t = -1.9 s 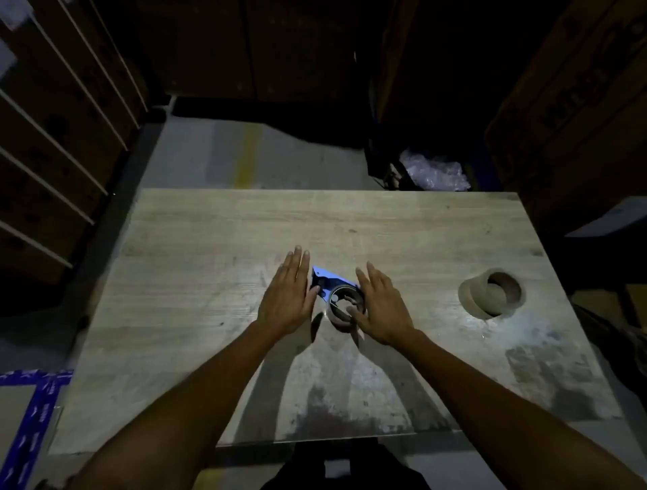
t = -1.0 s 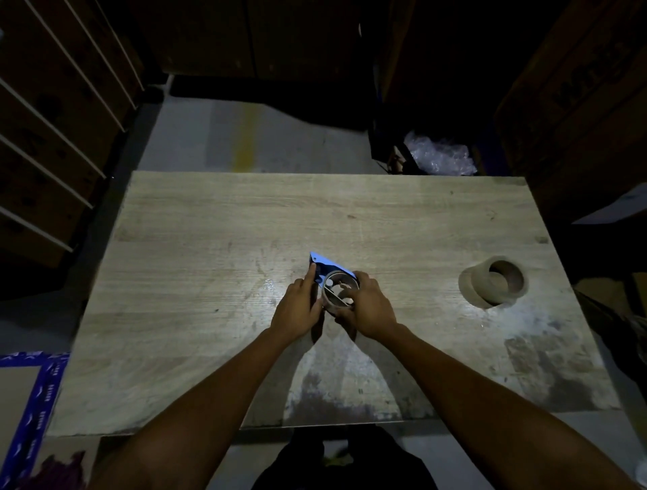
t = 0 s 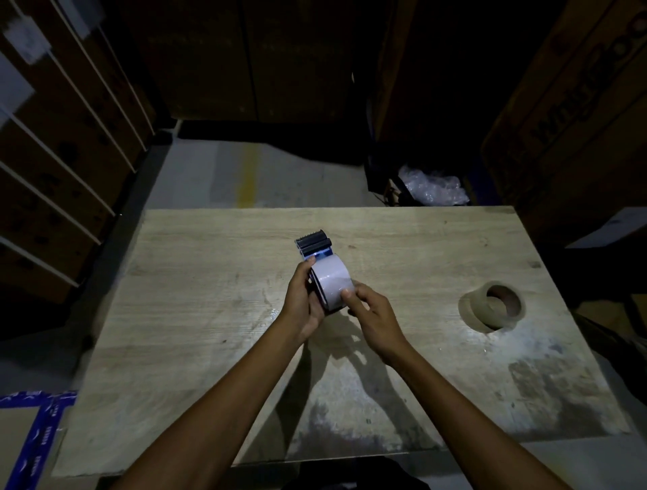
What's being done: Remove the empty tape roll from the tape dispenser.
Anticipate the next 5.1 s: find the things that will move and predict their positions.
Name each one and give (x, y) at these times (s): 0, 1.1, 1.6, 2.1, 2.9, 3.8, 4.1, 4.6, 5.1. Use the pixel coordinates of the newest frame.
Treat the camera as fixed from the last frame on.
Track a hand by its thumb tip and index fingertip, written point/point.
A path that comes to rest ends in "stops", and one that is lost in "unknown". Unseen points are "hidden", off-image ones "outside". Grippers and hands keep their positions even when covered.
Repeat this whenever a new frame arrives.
blue tape dispenser: (319, 263) (326, 243) (334, 250) (338, 256) (339, 257) (367, 257) (370, 258) (376, 274) (371, 284)
empty cardboard tape core: (332, 281) (371, 251) (358, 224) (357, 227) (357, 219) (417, 239) (438, 247) (444, 287) (449, 285)
left hand: (317, 260)/(333, 266) (332, 232)/(338, 224) (331, 228)/(326, 215) (338, 228)/(340, 222) (328, 202)/(346, 212) (347, 215)/(364, 226) (348, 220)/(358, 229) (351, 245)/(355, 254) (345, 260)/(350, 269)
right hand: (344, 287)/(333, 289) (373, 213)/(356, 225) (355, 215)/(353, 207) (354, 209)/(360, 213) (342, 219)/(366, 207) (417, 229)/(419, 221) (433, 236)/(448, 236) (431, 298)/(446, 276) (420, 286)/(436, 274)

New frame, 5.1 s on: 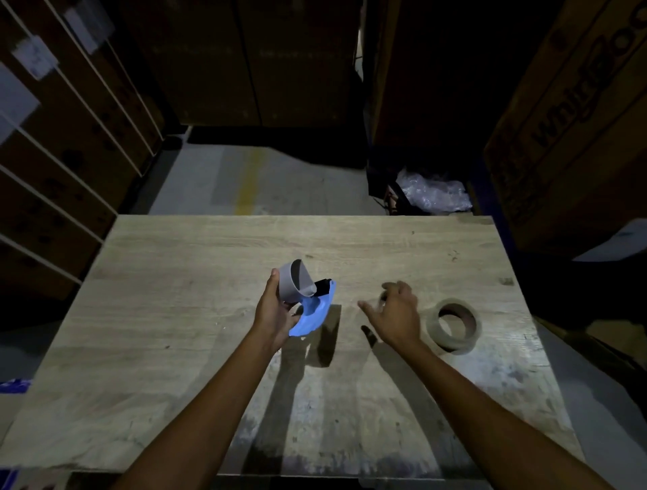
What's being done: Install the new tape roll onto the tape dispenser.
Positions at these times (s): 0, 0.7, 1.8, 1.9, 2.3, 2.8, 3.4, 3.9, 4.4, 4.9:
blue tape dispenser: (307, 297) (301, 303) (303, 311) (302, 312) (303, 313) (303, 313) (293, 311) (295, 310) stops
full roll of clear tape: (453, 325) (453, 325) (453, 325) (453, 325) (454, 320) (419, 305) (297, 319) (293, 321) (288, 325) (288, 325)
left hand: (277, 273)/(291, 281) (268, 317)/(265, 302) (300, 344)/(289, 315) (303, 344)/(289, 313) (303, 337)/(287, 311) (292, 327)/(282, 306) (262, 314)/(267, 311) (268, 313)/(274, 328) (272, 319)/(279, 314) (272, 323)/(284, 318)
right hand: (359, 301)/(383, 289) (318, 316)/(323, 289) (338, 315)/(345, 299) (368, 319)/(375, 304) (436, 327)/(449, 327) (404, 327)/(404, 331) (283, 354)/(286, 353) (281, 345)/(279, 341) (272, 350)/(279, 337) (267, 342)/(303, 303)

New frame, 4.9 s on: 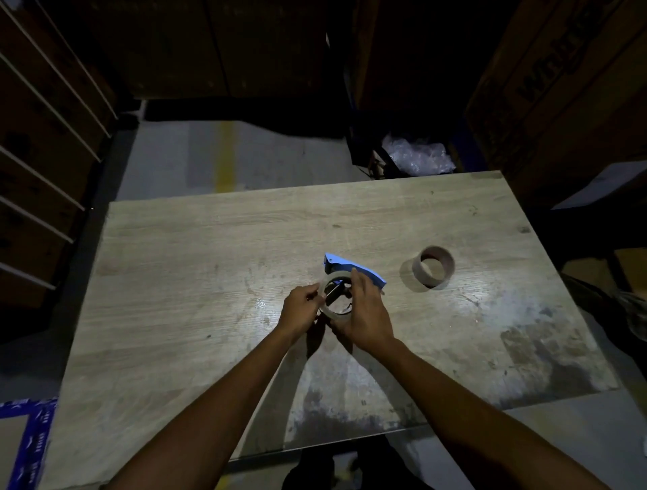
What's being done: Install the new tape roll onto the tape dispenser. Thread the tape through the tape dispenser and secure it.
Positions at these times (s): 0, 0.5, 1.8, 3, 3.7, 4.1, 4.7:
blue tape dispenser: (347, 277) (350, 278) (349, 255) (331, 286) (327, 294) (329, 293) (328, 287)
full roll of clear tape: (340, 295) (343, 297) (371, 269) (357, 295) (338, 306) stops
left hand: (323, 296)/(332, 289) (323, 289)/(318, 279) (336, 267)/(334, 254) (330, 260)/(326, 271) (332, 283)/(334, 281) (325, 275)/(326, 278) (323, 279)/(325, 283)
right hand: (324, 314)/(351, 271) (328, 312)/(357, 275) (381, 284)/(378, 268) (362, 295)/(355, 291) (336, 295)/(338, 299) (334, 295)/(342, 270) (333, 278)/(334, 281)

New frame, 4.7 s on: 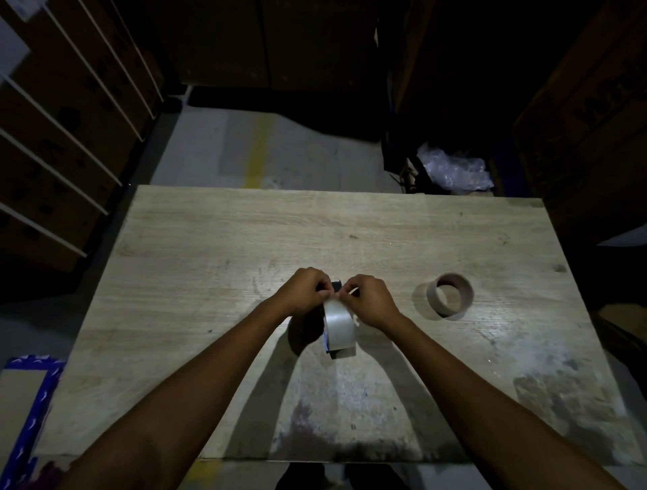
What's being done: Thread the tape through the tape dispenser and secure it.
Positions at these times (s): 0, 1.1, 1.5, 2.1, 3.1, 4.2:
left hand: (329, 293)/(331, 297) (330, 285)/(323, 299) (330, 293)/(334, 308) (337, 325)/(325, 322) (342, 298)/(343, 299) (336, 313)/(335, 319)
right hand: (340, 293)/(341, 296) (347, 294)/(345, 301) (351, 290)/(351, 299) (354, 300)/(351, 307) stops

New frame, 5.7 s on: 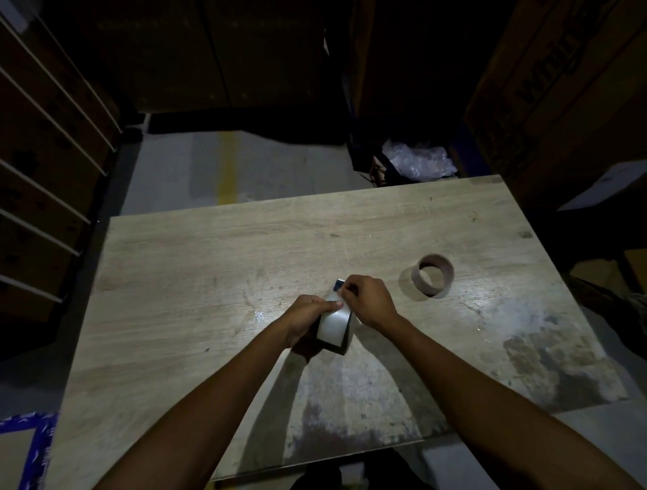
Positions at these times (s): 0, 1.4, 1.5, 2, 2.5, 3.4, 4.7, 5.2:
blue tape dispenser: (338, 294) (332, 289) (332, 289) (323, 292) (322, 290) (322, 285) stops
full roll of clear tape: (335, 319) (330, 313) (331, 313) (314, 315) (326, 305) stops
left hand: (343, 305)/(336, 314) (332, 315)/(334, 307) (332, 317)/(334, 307) (304, 305)/(317, 303) (320, 292)/(325, 290) (323, 297)/(326, 299) (321, 309)/(324, 306) (323, 301)/(325, 305)
right hand: (344, 289)/(344, 295) (323, 341)/(331, 281) (323, 336)/(342, 276) (308, 319)/(321, 283) (329, 292)/(330, 291) (329, 301)/(327, 303) (325, 316)/(333, 310) (325, 310)/(338, 293)

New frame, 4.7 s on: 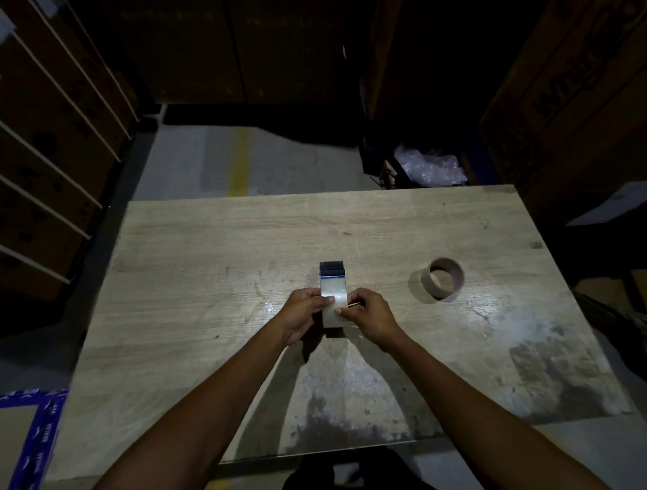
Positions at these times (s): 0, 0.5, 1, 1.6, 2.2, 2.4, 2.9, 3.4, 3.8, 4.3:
blue tape dispenser: (333, 278) (333, 277) (336, 283) (333, 282) (337, 282) (329, 282) (323, 255) (323, 255) (321, 243) (319, 239)
full roll of clear tape: (335, 303) (335, 303) (339, 311) (339, 309) (342, 315) (338, 316) (330, 291) (319, 293) (309, 284) (316, 292)
left hand: (333, 303)/(335, 301) (335, 296)/(337, 299) (337, 292)/(340, 302) (341, 305)/(339, 302) (341, 311)/(334, 308) (340, 303)/(325, 312) (339, 281)/(312, 294) (327, 277)/(303, 293) (299, 235)/(299, 264) (339, 249)/(334, 228)
right hand: (336, 310)/(344, 305) (336, 304)/(350, 289) (342, 295)/(343, 294) (340, 285)/(341, 290) (343, 288)/(344, 290) (341, 284)/(342, 285) (337, 253)/(336, 248) (326, 228)/(333, 233) (327, 211)/(337, 219) (325, 204)/(329, 211)

